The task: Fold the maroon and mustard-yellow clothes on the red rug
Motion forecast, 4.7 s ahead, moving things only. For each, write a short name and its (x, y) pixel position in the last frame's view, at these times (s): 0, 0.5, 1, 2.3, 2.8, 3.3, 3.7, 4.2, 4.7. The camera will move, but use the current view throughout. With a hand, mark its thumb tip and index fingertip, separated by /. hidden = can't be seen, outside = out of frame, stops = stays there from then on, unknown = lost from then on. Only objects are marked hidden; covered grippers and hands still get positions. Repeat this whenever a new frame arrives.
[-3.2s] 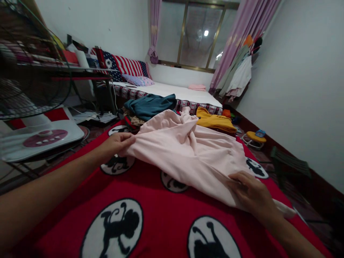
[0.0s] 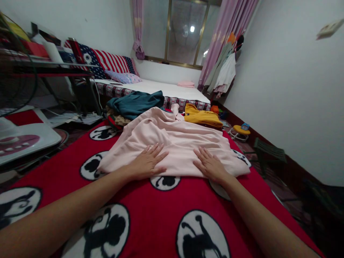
left hand: (167, 169)/(169, 153) (152, 121)/(154, 116) (156, 121)/(154, 122) (146, 163)/(152, 164) (160, 152)/(162, 142) (139, 141)/(147, 131) (130, 153)/(136, 156) (124, 158)/(129, 161) (163, 163)/(168, 151)
right hand: (193, 160)/(192, 150) (184, 155)/(183, 149) (186, 154)/(184, 150) (158, 138)/(159, 134) (212, 88)/(222, 80) (232, 133)/(233, 130) (236, 157)/(237, 154) (239, 152)/(237, 149) (201, 155)/(201, 146)

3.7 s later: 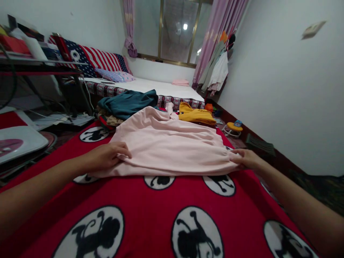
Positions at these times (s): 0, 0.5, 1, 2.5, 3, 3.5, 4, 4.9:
pale pink long-sleeved garment: (166, 144) (165, 143) (167, 145) (173, 150) (168, 165) (173, 168) (165, 166) (171, 166)
left hand: (123, 154)/(130, 157) (117, 159)/(123, 162) (158, 162)/(163, 150) (102, 163)/(119, 168) unknown
right hand: (229, 153)/(230, 150) (232, 148)/(230, 145) (195, 153)/(195, 144) (248, 170)/(231, 166) (245, 194)/(230, 185) (207, 136)/(213, 125) (200, 128)/(204, 123) (189, 130)/(193, 126)

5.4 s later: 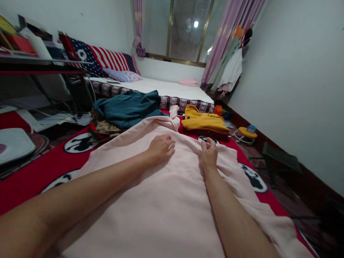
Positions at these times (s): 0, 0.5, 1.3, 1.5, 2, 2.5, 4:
pale pink long-sleeved garment: (172, 188) (171, 190) (164, 188) (167, 186) (171, 183) (171, 185) (162, 199)
left hand: (174, 147)/(174, 143) (173, 154)/(173, 145) (174, 155)/(174, 145) (172, 152)/(173, 145) (165, 122)/(167, 120) (175, 139)/(176, 139) (140, 135)/(144, 136)

